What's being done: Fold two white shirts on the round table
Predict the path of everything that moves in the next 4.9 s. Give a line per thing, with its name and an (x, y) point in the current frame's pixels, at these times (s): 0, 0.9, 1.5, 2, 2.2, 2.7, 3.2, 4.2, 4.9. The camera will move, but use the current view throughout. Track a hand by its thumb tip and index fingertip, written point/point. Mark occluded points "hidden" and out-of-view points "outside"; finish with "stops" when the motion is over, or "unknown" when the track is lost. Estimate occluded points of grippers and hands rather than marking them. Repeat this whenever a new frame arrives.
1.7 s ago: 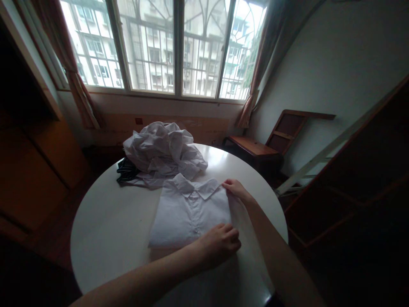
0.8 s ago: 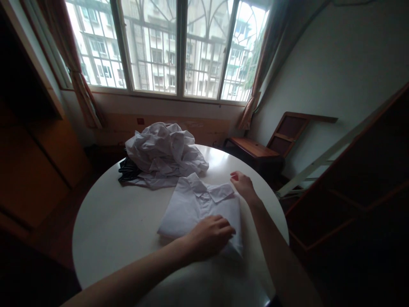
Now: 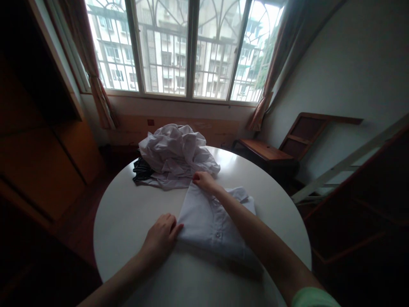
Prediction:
folded white shirt: (217, 223) (218, 222) (217, 220) (222, 225) (221, 226) (222, 235) (222, 236) (227, 224) (230, 216)
left hand: (181, 223)/(176, 232) (198, 192)/(202, 187) (200, 187)/(197, 178) (197, 184)/(195, 190) (199, 185)/(197, 190) (202, 188)/(199, 193) (202, 190)/(199, 195) (200, 186)/(197, 180) (196, 227)/(189, 225)
right hand: (195, 181)/(193, 180) (228, 183)/(226, 177) (232, 188)/(234, 184) (239, 192)/(237, 192) (239, 190)/(236, 193) (237, 194)/(241, 203) (244, 207)/(240, 201) (244, 197)/(242, 192) (268, 241)/(273, 248)

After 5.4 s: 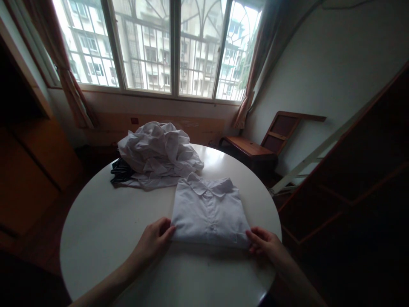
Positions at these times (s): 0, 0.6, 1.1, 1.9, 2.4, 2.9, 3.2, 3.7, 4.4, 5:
folded white shirt: (210, 211) (211, 217) (211, 218) (210, 219) (210, 219) (210, 219) (207, 217) (215, 211) (218, 201) (219, 200)
left hand: (176, 227)/(171, 235) (174, 236)/(167, 245) (173, 232)/(165, 245) (201, 199)/(200, 190) (208, 199)/(195, 183) (206, 193)/(195, 182) (192, 188)/(185, 181) (178, 198)/(176, 186) (212, 218)/(220, 212) (213, 216)/(220, 213)
right hand: (245, 231)/(247, 237) (247, 238)/(251, 247) (245, 241)/(249, 251) (225, 200)/(225, 193) (210, 200)/(216, 187) (201, 223)/(204, 202) (202, 235)/(202, 211) (207, 231)/(199, 216) (223, 180)/(221, 182) (220, 183)/(220, 184)

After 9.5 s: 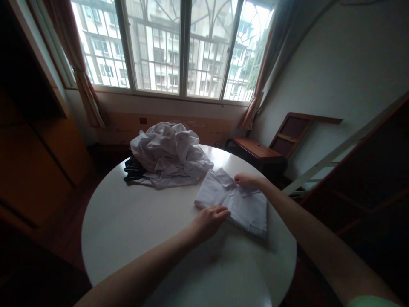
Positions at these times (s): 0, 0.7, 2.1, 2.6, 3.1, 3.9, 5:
folded white shirt: (233, 200) (234, 201) (243, 182) (239, 164) stops
left hand: (224, 218)/(232, 217) (224, 218)/(232, 216) (217, 214)/(225, 209) (221, 220)/(226, 216) (221, 220)/(223, 219) (179, 185)/(181, 185) (180, 186)/(177, 179)
right hand: (236, 184)/(237, 187) (235, 185)/(235, 187) (240, 197)/(230, 190) (236, 175)/(232, 169) (240, 169)/(240, 168) (234, 173)/(234, 177) (214, 184)/(212, 182)

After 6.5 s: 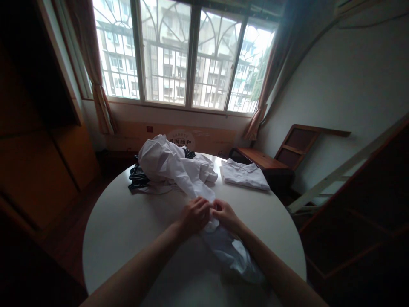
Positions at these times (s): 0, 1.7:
crumpled white shirt: (195, 189) (210, 202)
left hand: (206, 211)/(212, 210) (183, 185)/(173, 171)
right hand: (211, 212)/(214, 212) (223, 200)/(219, 201)

